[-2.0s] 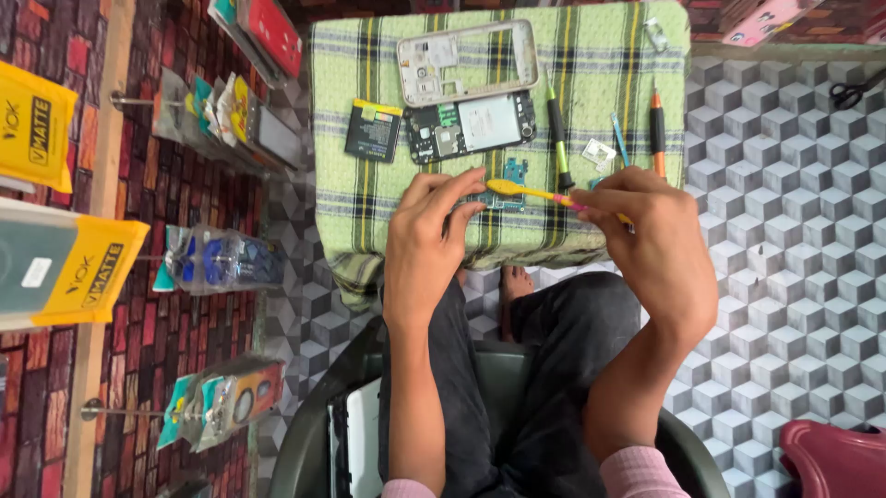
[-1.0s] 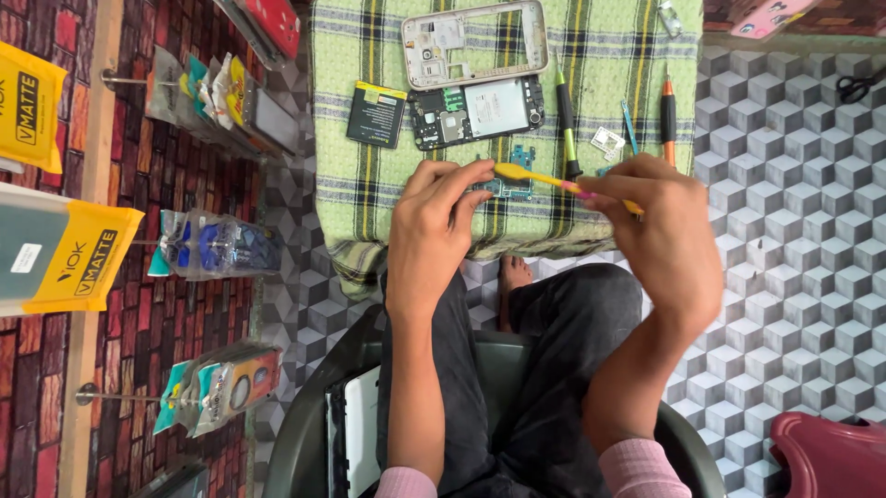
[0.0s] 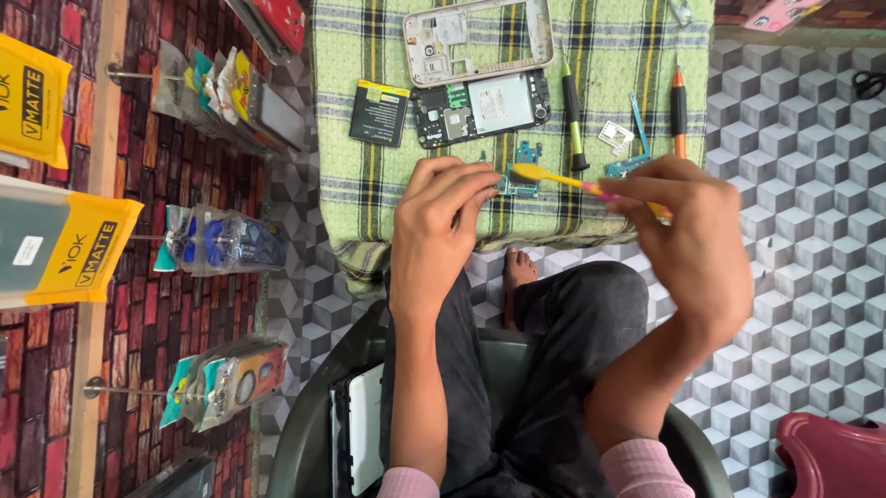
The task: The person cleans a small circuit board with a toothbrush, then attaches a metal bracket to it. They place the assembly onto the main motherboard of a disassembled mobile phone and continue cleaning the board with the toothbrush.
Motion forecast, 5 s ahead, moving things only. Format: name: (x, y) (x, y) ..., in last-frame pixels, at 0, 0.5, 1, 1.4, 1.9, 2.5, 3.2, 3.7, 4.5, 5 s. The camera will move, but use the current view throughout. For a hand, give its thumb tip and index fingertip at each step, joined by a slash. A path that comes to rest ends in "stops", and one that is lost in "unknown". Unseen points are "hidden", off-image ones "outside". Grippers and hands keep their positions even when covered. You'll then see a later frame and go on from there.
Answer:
yellow and pink toothbrush: (598, 191) (609, 199) (631, 209) (653, 195) (609, 192) (613, 199) (672, 122) (603, 122) (609, 137) (609, 137)
green and black screwdriver: (572, 107) (572, 107) (572, 107) (572, 107) (572, 107) (572, 107) (572, 107) (572, 107) (589, 216) (559, 220)
left hand: (486, 190)/(493, 174) (484, 193)/(500, 162) (476, 185)/(502, 162) (472, 196)/(501, 179) (457, 214)/(481, 182) (456, 210)/(483, 190) (500, 192)/(484, 168) (495, 181)/(489, 171) (497, 189)/(498, 157) (499, 190)/(498, 158)
right hand: (615, 202)/(602, 174) (621, 206)/(610, 181) (654, 226)/(649, 192) (662, 206)/(664, 174) (627, 202)/(618, 174) (629, 211)/(620, 184) (668, 153)/(676, 127) (552, 145)/(586, 124) (569, 217)/(599, 204) (556, 219)/(546, 191)

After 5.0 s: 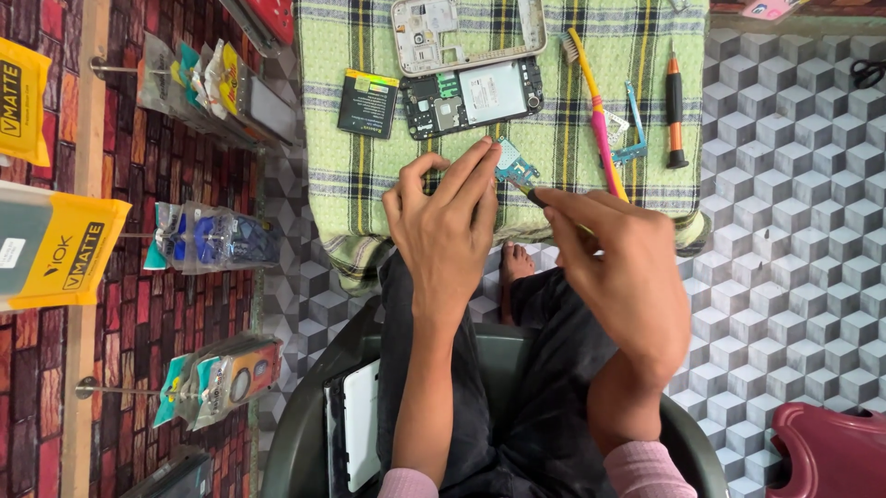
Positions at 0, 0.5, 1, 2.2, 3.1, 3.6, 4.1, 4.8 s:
green and black screwdriver: (551, 210) (532, 198) (533, 200) (548, 216) (578, 206) (562, 161) (703, 113) (600, 164)
small square metal shield bracket: (507, 154) (506, 153) (507, 152) (513, 153) (508, 150) (574, 122) (641, 94) (618, 97)
left hand: (493, 181)/(491, 148) (492, 179)/(493, 144) (492, 178)/(492, 146) (499, 183)/(495, 143) (490, 162)/(486, 152) (486, 169)/(486, 169) (492, 166)/(483, 146) (493, 187)/(468, 138)
right hand: (549, 210)/(538, 181) (538, 240)/(530, 187) (547, 235)/(532, 191) (538, 199)/(541, 177) (570, 197)/(579, 169) (524, 176)/(530, 160) (661, 99)/(666, 85) (586, 171)/(617, 137)

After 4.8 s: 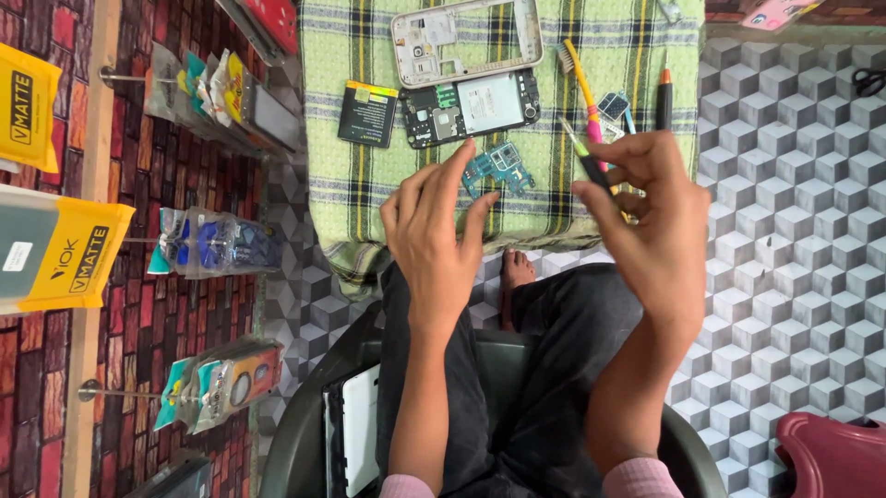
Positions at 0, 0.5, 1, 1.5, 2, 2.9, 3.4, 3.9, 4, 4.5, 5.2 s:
yellow and pink toothbrush: (595, 129) (595, 129) (595, 129) (608, 131) (610, 178) (603, 188) (604, 183) (595, 197) (590, 205) (580, 202) (576, 208)
green and black screwdriver: (595, 172) (569, 124) (569, 86) (562, 92) stops
left hand: (492, 193)/(468, 145) (487, 192)/(472, 148) (489, 191)/(472, 150) (489, 190)/(463, 149) (460, 194)/(467, 160) (559, 405)/(556, 388) (555, 455)/(536, 447) (614, 315)/(630, 266) (522, 233)/(512, 194) (505, 201)/(499, 180) (501, 191)/(499, 174)
right hand: (582, 178)/(611, 146) (570, 136)/(575, 136) (557, 116)/(561, 91) (599, 142)/(619, 113) (612, 187)/(626, 174) (619, 196)/(621, 177) (630, 185)/(630, 168) (611, 206)/(619, 181) (598, 211)/(606, 187) (585, 212)/(592, 190) (587, 217)/(588, 196)

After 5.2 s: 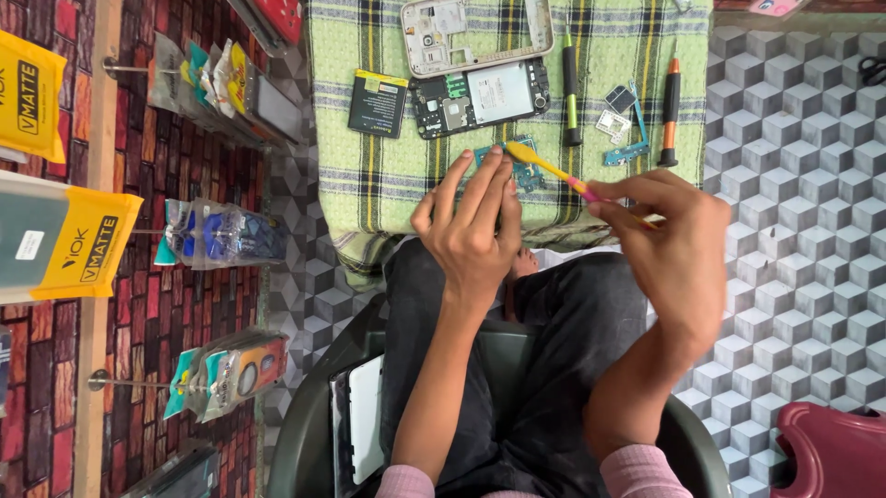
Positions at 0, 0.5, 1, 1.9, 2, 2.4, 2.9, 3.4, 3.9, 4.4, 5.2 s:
yellow and pink toothbrush: (587, 192) (572, 188) (585, 187) (585, 183) (597, 192) (589, 181) (596, 194) (599, 214) (596, 201) (595, 206) (609, 209)
right hand: (595, 205)/(596, 183) (583, 203)/(590, 181) (592, 199)/(596, 178) (598, 197)/(602, 173) (603, 202)/(607, 177) (598, 192)/(599, 168) (606, 207)/(605, 184) (610, 223)/(609, 200) (612, 216)/(610, 194) (614, 217)/(611, 195) (627, 218)/(622, 195)

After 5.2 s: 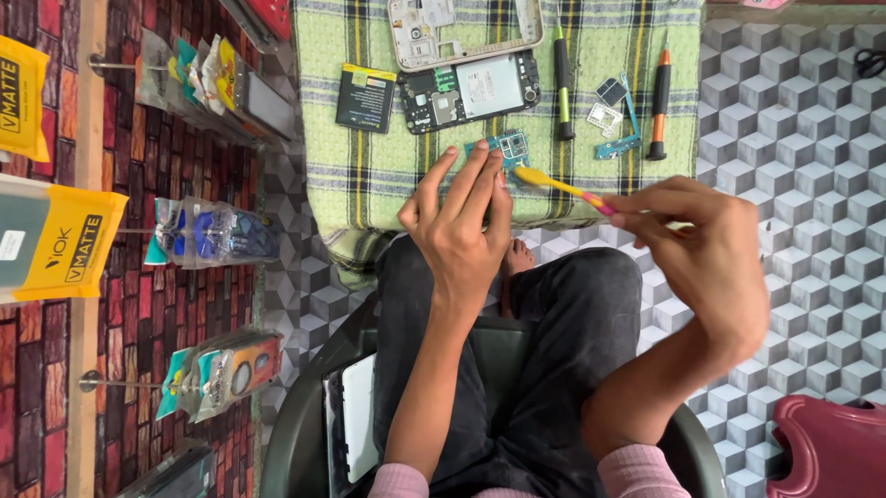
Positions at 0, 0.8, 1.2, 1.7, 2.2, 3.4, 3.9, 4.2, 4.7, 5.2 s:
yellow and pink toothbrush: (601, 205) (584, 212) (569, 214) (562, 220) (560, 206) (562, 200) (549, 201) (550, 198) (547, 227) (536, 205)
left hand: (499, 179)/(496, 156) (497, 176)/(494, 156) (497, 175)/(494, 153) (498, 176)/(493, 153) (499, 177)/(494, 156) (517, 192)/(511, 162) (529, 202)/(513, 179) (521, 198)/(511, 178) (528, 205)/(517, 174) (522, 199)/(515, 173)
right hand: (619, 215)/(614, 191) (586, 220)/(590, 202) (569, 227)/(577, 203) (563, 234)/(568, 211) (560, 214)/(563, 192) (569, 214)/(568, 187) (558, 207)/(552, 185) (560, 206)/(555, 183) (559, 235)/(554, 212) (551, 216)/(545, 194)

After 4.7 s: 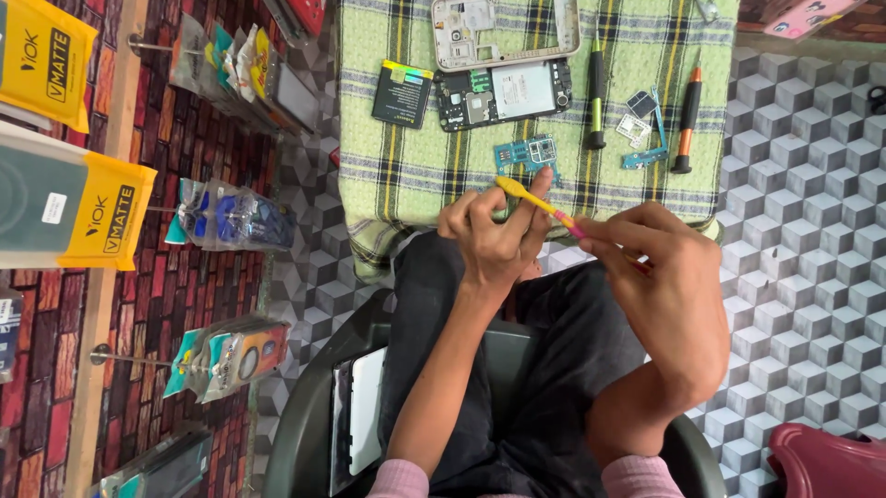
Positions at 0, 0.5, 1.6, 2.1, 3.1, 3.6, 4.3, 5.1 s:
yellow and pink toothbrush: (574, 230) (565, 208) (560, 188) (568, 198) (612, 198) (620, 209) (601, 193) (613, 197)
left hand: (553, 208)/(544, 177) (547, 202)/(542, 176) (545, 199)/(538, 177) (547, 197)/(541, 177) (543, 201)/(543, 175) (521, 202)/(508, 189) (517, 197)/(507, 184) (518, 195)/(509, 186)
right hand: (586, 238)/(583, 215) (579, 219)/(575, 197) (578, 202)/(571, 179) (582, 214)/(581, 188) (623, 210)/(622, 184) (627, 214)/(626, 194) (612, 207)/(614, 185) (615, 206)/(622, 182)

